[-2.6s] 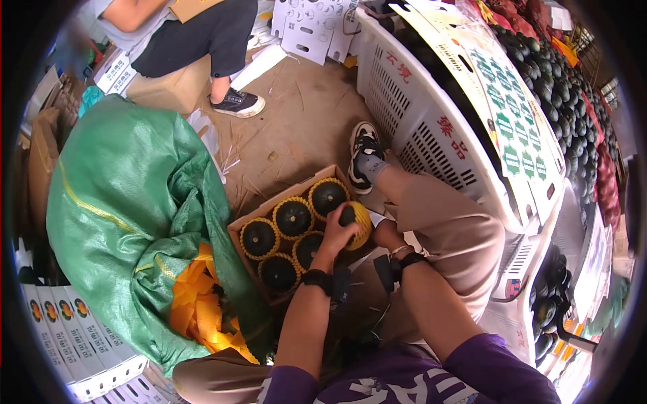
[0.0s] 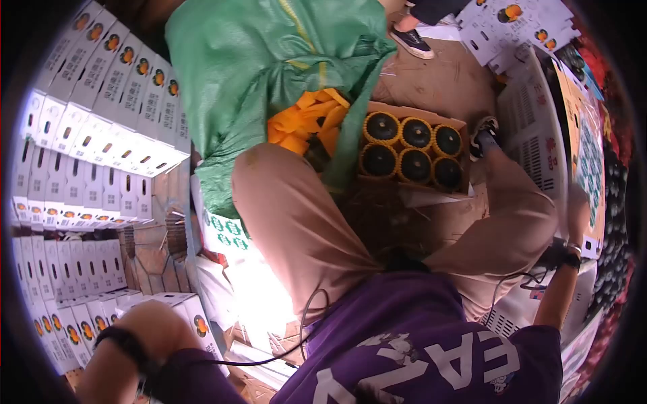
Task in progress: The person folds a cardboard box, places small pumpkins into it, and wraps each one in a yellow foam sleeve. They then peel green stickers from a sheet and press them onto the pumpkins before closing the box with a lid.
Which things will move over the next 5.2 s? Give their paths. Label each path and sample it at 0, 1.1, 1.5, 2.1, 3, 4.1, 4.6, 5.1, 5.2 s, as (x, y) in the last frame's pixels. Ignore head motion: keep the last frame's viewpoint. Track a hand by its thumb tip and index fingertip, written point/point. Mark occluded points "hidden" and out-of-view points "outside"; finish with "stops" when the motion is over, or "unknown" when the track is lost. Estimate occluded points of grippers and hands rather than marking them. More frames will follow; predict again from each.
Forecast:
white sticker backing sheet: (231, 237) (338, 182) (391, 125) (313, 144) (301, 203) (259, 144) (294, 149) (301, 167) (297, 168)
green sticker: hidden (368, 215) (398, 176) (378, 184) (353, 162) (380, 120) stops
green sticker: hidden hidden (431, 128) (398, 135) (351, 148) (303, 99) hidden hidden hidden
green sticker: hidden hidden (452, 195) (421, 185) (376, 172) (328, 101) hidden hidden hidden
green sticker: hidden (405, 196) (471, 151) hidden hidden (318, 75) hidden hidden hidden
green sticker: hidden (388, 150) (491, 113) hidden hidden (312, 51) hidden hidden hidden
green sticker: hidden (363, 112) (501, 82) hidden hidden (309, 31) hidden hidden hidden

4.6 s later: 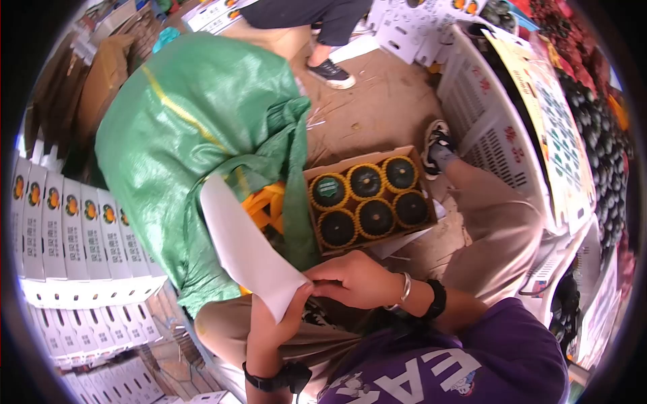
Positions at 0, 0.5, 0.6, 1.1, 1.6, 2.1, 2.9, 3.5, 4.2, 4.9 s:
white sticker backing sheet: (253, 252) (273, 251) (269, 249) (279, 258) (279, 237) (284, 236) (274, 269) (278, 239) (313, 236) (295, 232)
green sticker: hidden hidden hidden (324, 267) (365, 176) stops
green sticker: hidden hidden hidden hidden (329, 250) (333, 250) (328, 269) (346, 272) (397, 169) (402, 170)
green sticker: hidden hidden hidden hidden (310, 224) (314, 225) (317, 245) (333, 231) (347, 218) (346, 257)
green sticker: hidden hidden hidden hidden (292, 210) (295, 210) hidden hidden (341, 202) (350, 216)
left hand: (307, 286)/(305, 279) (316, 274)/(314, 274) (316, 274)/(313, 274) (312, 276)/(311, 274) (301, 263)/(296, 254) (303, 265)/(295, 252) (315, 271)/(311, 256) (336, 266)/(333, 263) (333, 252)/(323, 239) (322, 292)/(310, 255)
right hand: (315, 291)/(307, 276) (325, 286)/(308, 268) (325, 282)/(308, 267) (337, 249)/(331, 251) (362, 187)/(365, 183) (370, 199)/(368, 187) (345, 274)/(338, 249) (350, 271)/(345, 268) (393, 181)/(400, 173) (344, 269)/(338, 261)

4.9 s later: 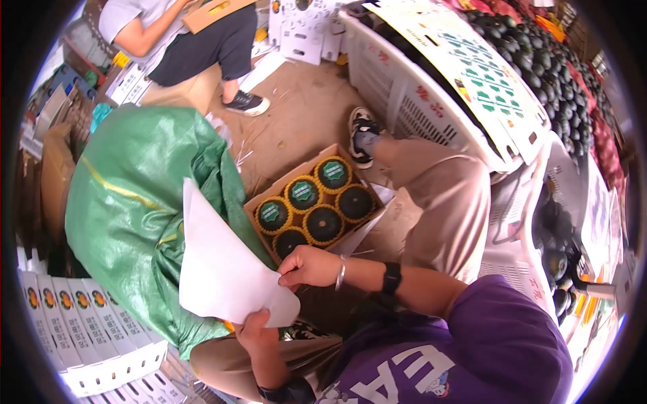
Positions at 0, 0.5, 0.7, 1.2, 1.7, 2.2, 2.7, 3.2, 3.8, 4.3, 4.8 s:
white sticker backing sheet: (227, 268) (249, 275) (250, 273) (240, 273) (261, 233) (267, 286) (267, 294) (253, 279) (247, 281) stops
green sticker: (283, 275) (353, 192) (351, 198) stops
green sticker: (275, 237) (281, 246) (279, 243) (292, 234) (310, 223) (277, 277) (292, 283) (320, 222) stops
green sticker: hidden (271, 234) (271, 230) (289, 206) (317, 170) (255, 250) (252, 254) (250, 258) (237, 257) stops
left hand: (266, 312)/(247, 283) (266, 300)/(259, 288) (268, 296)/(263, 284) (262, 291)/(246, 274) (238, 315)/(199, 309) (257, 293)/(273, 306) (277, 297)/(278, 300) (259, 297)/(257, 299) (244, 291)/(243, 289) (248, 296)/(247, 294) (249, 297)/(247, 293)
right hand: (283, 286)/(279, 280) (356, 198)/(356, 197) (356, 210)/(358, 207) (326, 218)/(328, 206) (312, 230)/(307, 206) (279, 287)/(266, 244) (298, 272)/(299, 274) (318, 241)/(317, 233) (310, 237)/(303, 217) (321, 231)/(320, 227) (320, 235)/(320, 225)

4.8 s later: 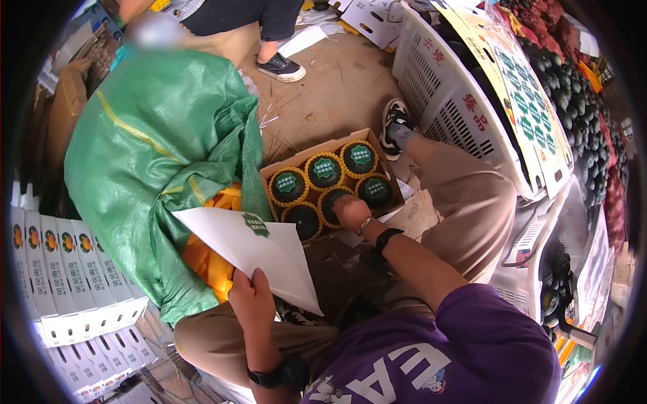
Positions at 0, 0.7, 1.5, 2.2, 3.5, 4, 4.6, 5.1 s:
white sticker backing sheet: (258, 250) (268, 248) (304, 312) (306, 303) (256, 291) hidden hidden hidden
green sticker: (256, 224) (276, 210) (269, 255) (286, 263) (299, 219) (304, 225) (319, 240) hidden
white printed box lid: hidden hidden hidden hidden (284, 103) (284, 103) (296, 74) (299, 169)
left hand: (257, 270)/(255, 265) (260, 266)/(253, 258) (240, 267)/(263, 264) (274, 272)/(275, 275) (232, 283)/(233, 284) unknown
right hand: (334, 217)/(337, 207) (297, 207)/(287, 189) (279, 287)/(266, 254) (290, 275)/(285, 266) (297, 231)/(291, 218) unknown

